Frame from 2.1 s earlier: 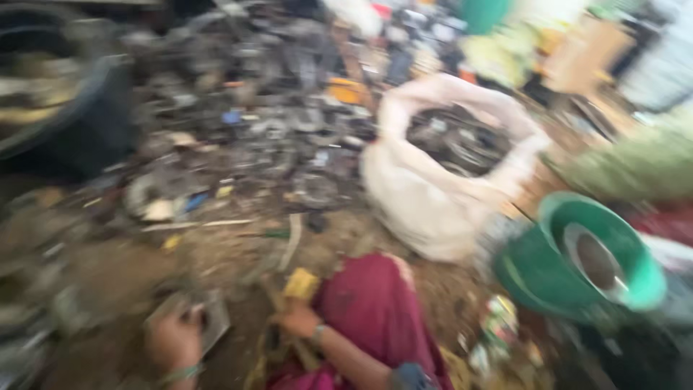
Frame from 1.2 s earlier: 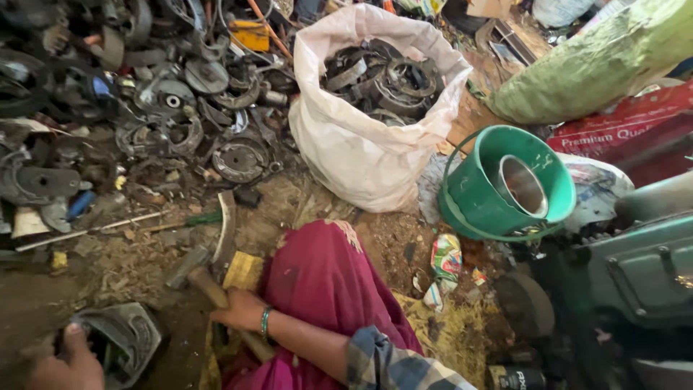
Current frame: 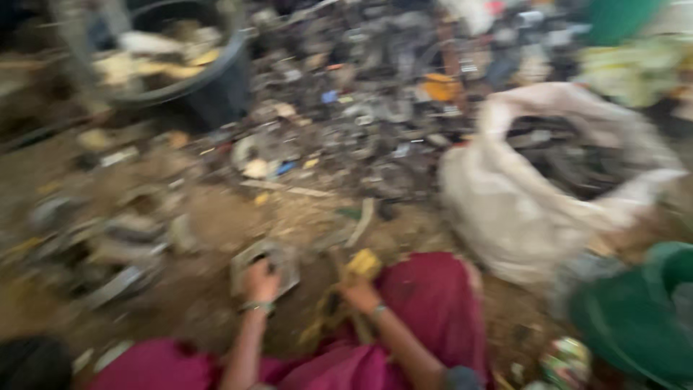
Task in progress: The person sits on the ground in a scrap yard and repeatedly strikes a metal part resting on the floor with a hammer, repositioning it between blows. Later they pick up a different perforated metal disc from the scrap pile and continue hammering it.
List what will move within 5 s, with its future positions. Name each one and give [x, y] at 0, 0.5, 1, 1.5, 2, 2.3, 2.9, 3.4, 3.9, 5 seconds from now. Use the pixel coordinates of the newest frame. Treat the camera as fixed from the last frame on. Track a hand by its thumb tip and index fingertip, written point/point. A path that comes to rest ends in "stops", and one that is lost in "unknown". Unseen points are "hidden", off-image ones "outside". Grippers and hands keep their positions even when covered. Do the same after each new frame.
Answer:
wooden-handled hammer: [344, 276] [348, 271] [337, 247] [319, 258] [373, 223] [315, 260] [362, 232] [353, 230] [331, 262] [341, 246]
curved metal brake shoe: [265, 256] [272, 252] [271, 247] [275, 252] [278, 251] [277, 247] [277, 248] [278, 246] [267, 248] [279, 242]
left hand: [279, 267]/[273, 263] [292, 288]/[280, 282] [282, 277]/[282, 275] [282, 283]/[282, 281] [296, 282]/[290, 276] [289, 276]/[288, 274] [286, 276]/[287, 275] [286, 274]/[287, 274] [277, 268]/[278, 266] [288, 266]/[287, 265]
right hand: [334, 292]/[328, 282] [346, 268]/[344, 281] [335, 283]/[347, 253] [323, 287]/[329, 254] [352, 258]/[370, 235] [325, 287]/[332, 259] [342, 265]/[353, 249] [341, 270]/[358, 242] [335, 288]/[341, 269] [340, 276]/[352, 263]

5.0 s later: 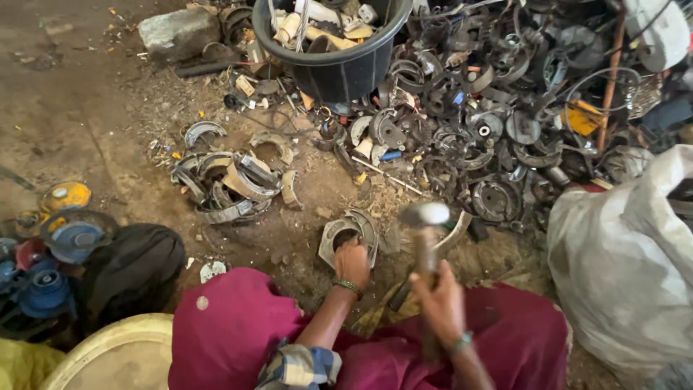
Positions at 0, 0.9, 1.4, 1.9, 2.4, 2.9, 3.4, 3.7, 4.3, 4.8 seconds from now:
wooden-handled hammer: [426, 249] [473, 244] [401, 256] [559, 257] [434, 260] [425, 251] [452, 261] [480, 258] [465, 265] [465, 265]
left hand: [363, 249]/[362, 247] [360, 250]/[362, 244] [365, 251]/[364, 245] [365, 260]/[364, 245] [363, 249]/[363, 245] [363, 259]/[360, 248] [361, 256]/[357, 243] [366, 257]/[354, 238] [359, 225]/[346, 224] [318, 201]/[303, 199]
right hand: [416, 277]/[430, 269] [453, 277]/[462, 264] [394, 285]/[409, 271] [485, 276]/[496, 265] [423, 284]/[432, 273] [411, 278]/[423, 264] [436, 271]/[440, 269] [451, 269]/[477, 258] [417, 286]/[426, 274] [418, 281]/[429, 267]

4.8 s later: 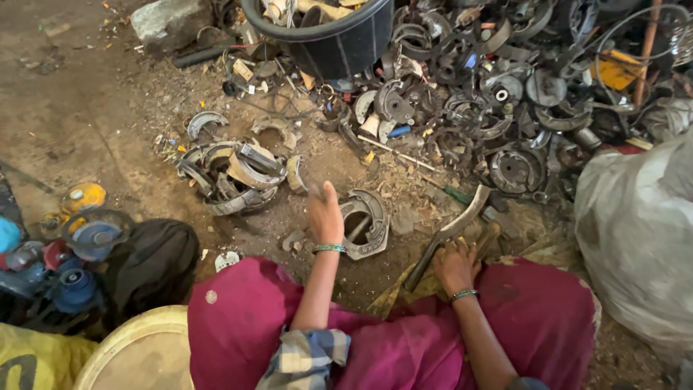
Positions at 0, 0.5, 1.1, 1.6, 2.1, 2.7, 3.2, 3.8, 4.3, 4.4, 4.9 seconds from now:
curved machete blade with dark handle: [446, 233] [446, 233] [453, 228] [463, 233] [475, 227] [395, 208] [395, 216] [391, 219] [398, 222] [384, 210] [410, 231]
curved metal brake shoe: [371, 208] [371, 208] [369, 204] [340, 195] [342, 198] [353, 203] [357, 206] [363, 209] [370, 212] stops
left hand: [327, 183]/[313, 182] [339, 194]/[309, 191] [386, 230]/[368, 199] [344, 201]/[340, 195] [352, 204]/[341, 193] [349, 220]/[342, 208] [345, 211]/[346, 215] [349, 210]/[352, 214] [357, 215]/[358, 218] stops
right hand: [436, 257]/[447, 243] [431, 259]/[446, 243] [418, 255]/[440, 236] [445, 228]/[442, 232] [447, 228]/[440, 228] [398, 257]/[406, 242] [403, 254]/[416, 239] [410, 255]/[415, 236] [429, 247]/[429, 234] [412, 254]/[416, 240] [415, 237]/[427, 234]

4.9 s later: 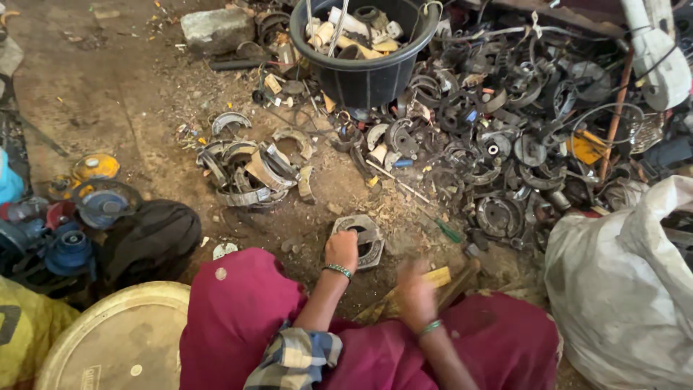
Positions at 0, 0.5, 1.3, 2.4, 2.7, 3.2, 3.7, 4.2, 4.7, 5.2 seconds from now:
curved machete blade with dark handle: [414, 244] [559, 274] [404, 223] [410, 244] [479, 183] [418, 208] [396, 228] [388, 235] [498, 271] [569, 273]
right hand: [404, 264]/[415, 263] [434, 266]/[442, 259] [402, 276]/[407, 266] [409, 276]/[411, 262] [435, 254]/[447, 249] [411, 265]/[420, 261] [399, 283]/[408, 269] [399, 275]/[409, 271] [425, 265]/[433, 260] [452, 260]/[458, 258]

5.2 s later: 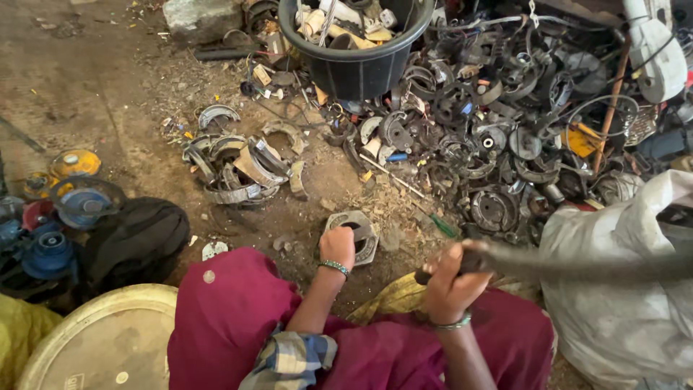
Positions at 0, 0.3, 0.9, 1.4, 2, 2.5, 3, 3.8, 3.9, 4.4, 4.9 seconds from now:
curved machete blade with dark handle: [563, 266] [398, 215] [391, 220] [390, 244] [377, 230] [512, 289] [553, 259] [376, 226] [391, 220] [374, 229] [473, 265]
right hand: [447, 255]/[453, 253] [394, 273]/[407, 261] [393, 269]/[403, 255] [396, 283]/[401, 270] [394, 277]/[400, 261] [433, 260]/[438, 261] [446, 260]/[445, 261] [396, 280]/[399, 270] [387, 274]/[399, 262] [392, 273]/[400, 267] [408, 267]/[419, 263]

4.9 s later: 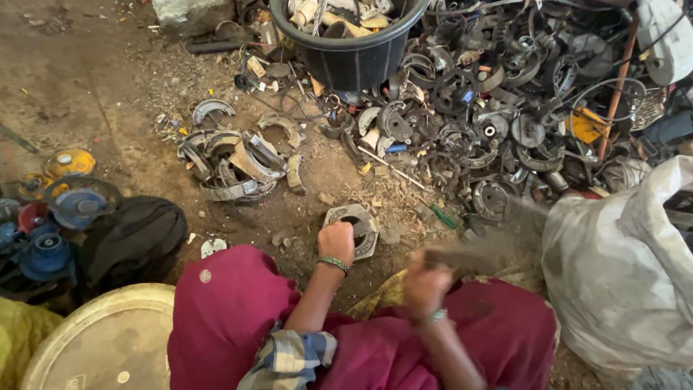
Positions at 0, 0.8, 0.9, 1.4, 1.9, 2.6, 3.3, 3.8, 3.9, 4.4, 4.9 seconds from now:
curved machete blade with dark handle: [476, 255] [411, 203] [447, 180] [396, 205] [386, 218] [406, 206] [455, 172] [419, 204] [463, 176] [393, 212] [388, 237]
right hand: [411, 258]/[422, 254] [400, 253]/[412, 247] [421, 244]/[432, 244] [396, 256]/[406, 249] [394, 268]/[400, 261] [400, 257]/[416, 242] [422, 245]/[436, 236] [409, 260]/[421, 255] [426, 246]/[443, 244] [392, 270]/[403, 262] [390, 271]/[399, 267]

